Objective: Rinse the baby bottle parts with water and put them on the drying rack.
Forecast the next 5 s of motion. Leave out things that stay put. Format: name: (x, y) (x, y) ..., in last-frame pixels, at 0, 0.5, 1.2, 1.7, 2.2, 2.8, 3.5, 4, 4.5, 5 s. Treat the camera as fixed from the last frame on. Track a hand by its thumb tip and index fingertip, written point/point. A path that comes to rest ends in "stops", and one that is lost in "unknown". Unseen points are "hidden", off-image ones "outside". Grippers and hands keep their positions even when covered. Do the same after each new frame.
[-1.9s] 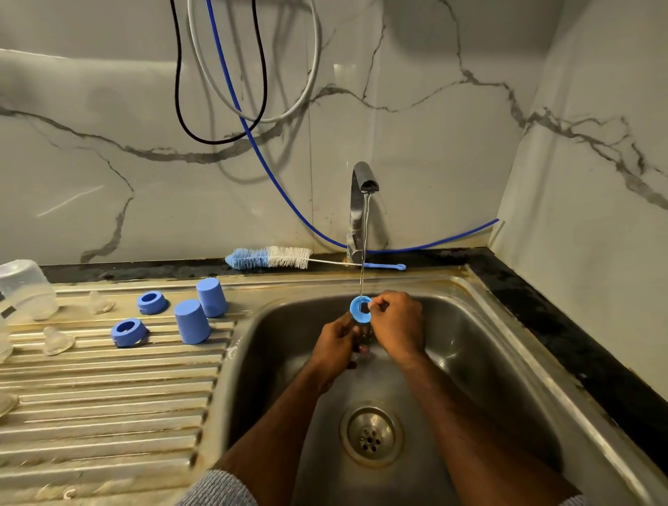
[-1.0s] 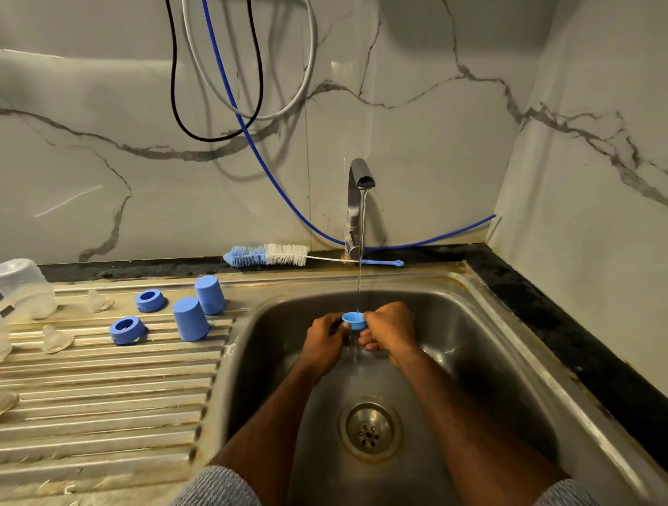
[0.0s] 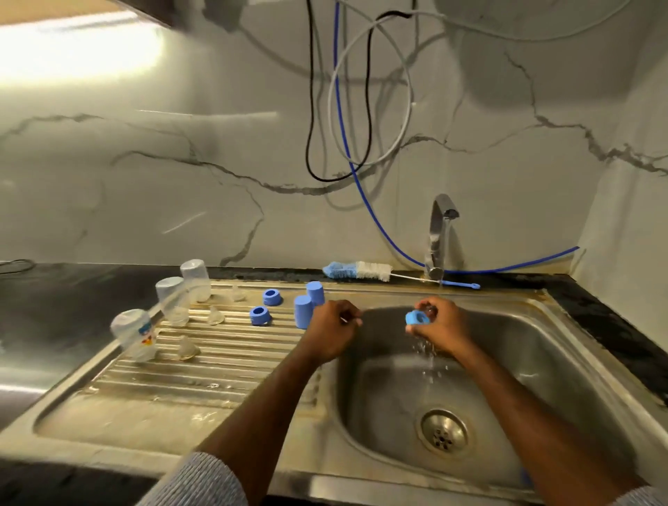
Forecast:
wide turquoise screw ring: (417, 318) (270, 338) (245, 349) stops
translucent blue dome cap: (531, 468) (531, 468) (531, 468) (531, 468) (532, 466) (435, 328) (433, 319) (436, 320) (436, 318) (437, 313)
left hand: (356, 320)/(361, 317) (233, 340)/(236, 346) (227, 343)/(229, 349) (440, 343)/(444, 352) (436, 353)/(443, 358) (429, 342)/(425, 323) (417, 319)/(432, 321) (433, 331)/(424, 315) (434, 326)/(427, 311) (429, 318)/(438, 321)
right hand: (408, 338)/(414, 316) (263, 353)/(264, 318) (266, 353)/(271, 326) (481, 397)/(473, 384) (531, 460)/(520, 444) (441, 322)/(434, 320) (435, 302)/(419, 304) (436, 314)/(427, 307) (433, 310)/(429, 305) (439, 309)/(432, 306)

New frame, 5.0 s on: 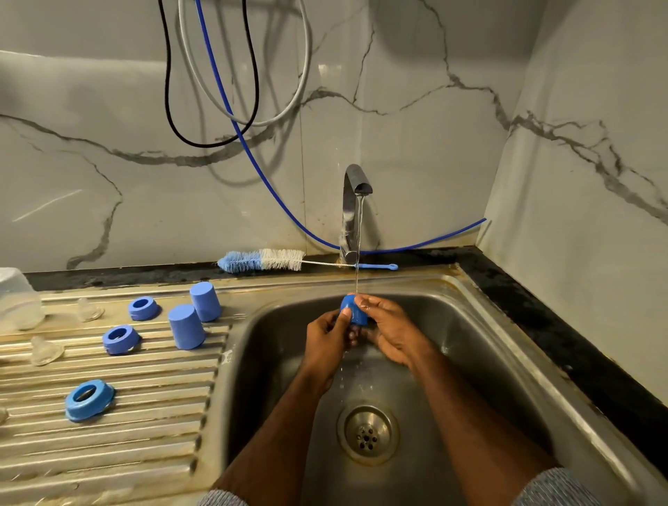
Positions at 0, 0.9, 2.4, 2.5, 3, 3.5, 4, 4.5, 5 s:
translucent blue dome cap: (355, 310) (346, 314) (354, 344) (351, 363) (358, 333) (346, 332) (353, 323) stops
left hand: (347, 312)/(357, 314) (331, 314)/(358, 313) (324, 337)/(330, 339) (325, 338)/(332, 340) (325, 346)/(333, 339) (323, 345)/(331, 338) (321, 341)/(329, 330) (326, 285)/(332, 259) (336, 267)/(347, 237)
right hand: (358, 300)/(349, 298) (348, 295)/(333, 297) (349, 361)/(358, 344) (346, 365)/(358, 353) (355, 348)/(357, 322) (342, 323)/(350, 329) (349, 341)/(349, 312) (344, 330)/(350, 315) (341, 333)/(344, 311)

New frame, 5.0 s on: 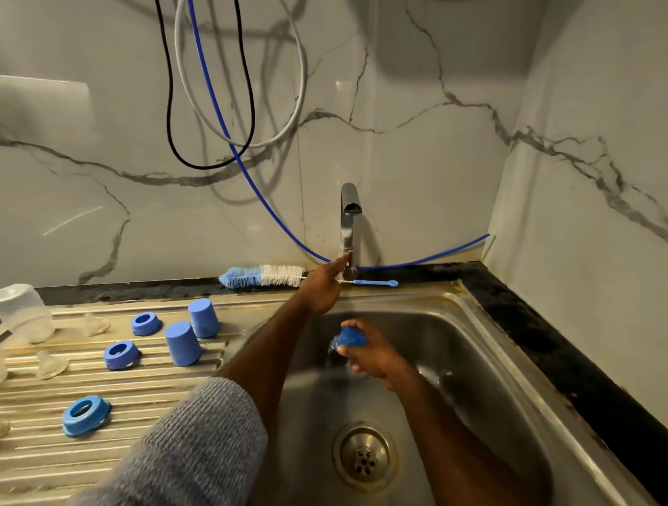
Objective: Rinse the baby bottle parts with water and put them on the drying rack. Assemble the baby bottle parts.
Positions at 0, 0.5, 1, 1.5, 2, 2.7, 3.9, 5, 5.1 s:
translucent blue dome cap: (350, 338) (324, 350) (168, 389) (152, 408) stops
clear silicone nipple: (95, 324) (95, 324) (95, 324) (95, 324) (92, 315) (87, 300) (252, 337) (277, 331) (276, 331)
periwinkle screw ring: (146, 323) (146, 323) (146, 323) (146, 323) (146, 323) (146, 323) (210, 302) (261, 335) (258, 337)
left hand: (333, 284)/(345, 254) (255, 350)/(263, 349) (72, 395)/(73, 410) (42, 414)/(50, 414) (14, 343)/(23, 344) (32, 325)/(38, 327) (228, 317)/(212, 298) (279, 343)/(264, 317) (277, 343)/(266, 316)
right hand: (338, 351)/(341, 328) (314, 372)/(314, 334) (155, 420)/(159, 375) (128, 441)/(151, 377) (103, 324)/(101, 313) (74, 301)/(74, 295) (237, 341)/(240, 325) (275, 337)/(265, 314) (274, 338)/(266, 321)

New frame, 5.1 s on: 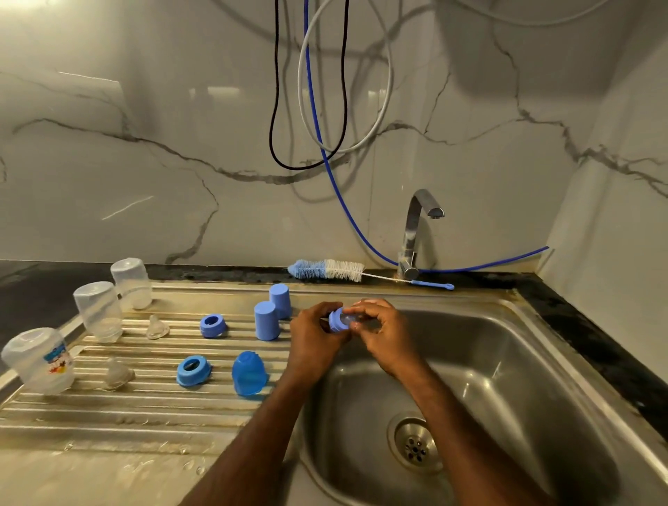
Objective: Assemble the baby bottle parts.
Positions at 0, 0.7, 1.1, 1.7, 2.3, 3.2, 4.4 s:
clear silicone nipple: (350, 318) (353, 314) (362, 315) (361, 315) (361, 316) (368, 318) (365, 310)
periwinkle screw ring: (338, 320) (340, 314) (350, 321) (354, 331) (349, 317) stops
left hand: (355, 328)/(345, 303) (354, 323)/(348, 304) (350, 316)/(355, 306) (347, 314)/(357, 314) (348, 316)/(351, 302) (354, 326)/(352, 305) (342, 310)/(357, 310)
right hand: (350, 324)/(344, 308) (357, 316)/(349, 307) (359, 316)/(359, 308) (362, 319)/(352, 315) (360, 317)/(358, 304) (359, 325)/(360, 308) (358, 317)/(358, 301)

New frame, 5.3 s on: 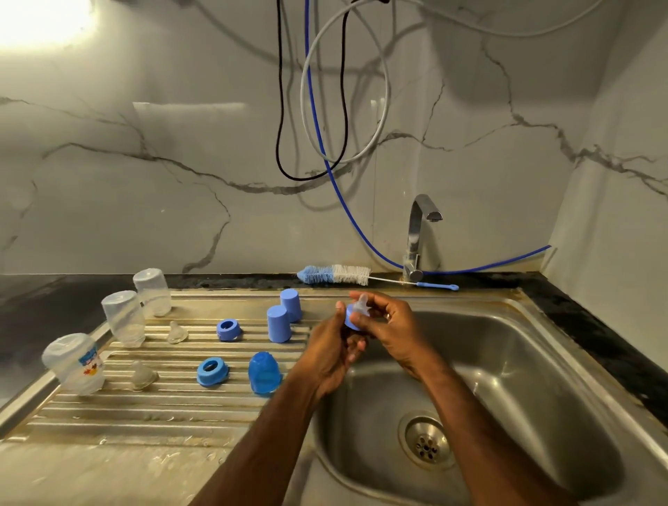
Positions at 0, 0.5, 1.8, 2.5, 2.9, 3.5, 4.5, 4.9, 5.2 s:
clear silicone nipple: (361, 306) (250, 280) (348, 281) (372, 298) (366, 295) (361, 291) (367, 292) (284, 261) (274, 275)
periwinkle screw ring: (354, 317) (232, 292) (330, 283) (353, 305) (352, 305) (351, 304) (351, 301) (269, 271) (260, 284)
small clear baby bottle: (152, 292) hidden (279, 285) (319, 317) (334, 327) (341, 333) (340, 320) (253, 287) (246, 299)
left hand: (343, 302)/(368, 317) (186, 240)/(181, 252) (278, 290)/(269, 280) (337, 335)/(320, 305) (355, 344)/(339, 297) (356, 329)/(338, 291) (352, 328)/(339, 304) (270, 301)/(245, 272) (260, 311)/(237, 282)
right hand: (351, 314)/(350, 296) (224, 294)/(244, 268) (327, 291)/(335, 275) (355, 312)/(361, 284) (350, 308)/(351, 302) (361, 304)/(351, 296) (353, 293)/(346, 291) (315, 299)/(313, 290) (305, 300)/(288, 282)

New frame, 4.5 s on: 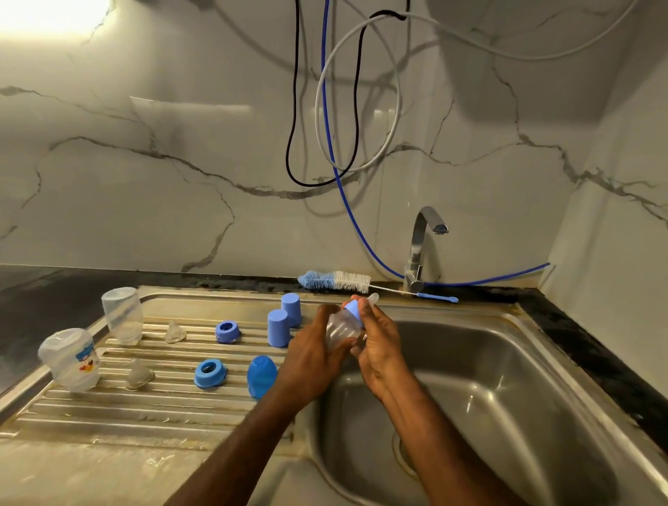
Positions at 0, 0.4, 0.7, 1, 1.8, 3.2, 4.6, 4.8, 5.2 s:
clear silicone nipple: (371, 300) (288, 265) (278, 279) (272, 274) hidden hidden hidden hidden hidden
periwinkle screw ring: (355, 309) (275, 275) (266, 287) (261, 285) (253, 278) (165, 278) stops
small clear baby bottle: (342, 328) (257, 290) (250, 302) (247, 301) (241, 298) (169, 298) stops
periwinkle cylindrical cap: (291, 308) (291, 308) (291, 308) (285, 297) (244, 261) (150, 259) (157, 262) stops
clear silicone nipple: (174, 332) (174, 332) (174, 332) (174, 332) (174, 332) (174, 332) (245, 290) (262, 283) (310, 303)
periwinkle screw ring: (228, 332) (228, 332) (228, 332) (228, 332) (228, 332) (228, 332) (228, 332) (233, 329) (278, 298)
left hand: (354, 336)/(342, 311) (272, 304)/(249, 275) (261, 314)/(241, 284) (259, 311)/(236, 283) (254, 298)/(235, 281) (123, 291)/(121, 284) (230, 325)/(225, 306) (237, 331)/(233, 319) (290, 312)/(279, 294)
right hand: (357, 301)/(349, 298) (317, 304)/(316, 296) (306, 305)/(289, 286) (297, 302)/(297, 282) (257, 276)/(269, 249) (157, 285)/(173, 255) (240, 287)/(240, 284) (262, 276)/(262, 275) (304, 303)/(309, 292)

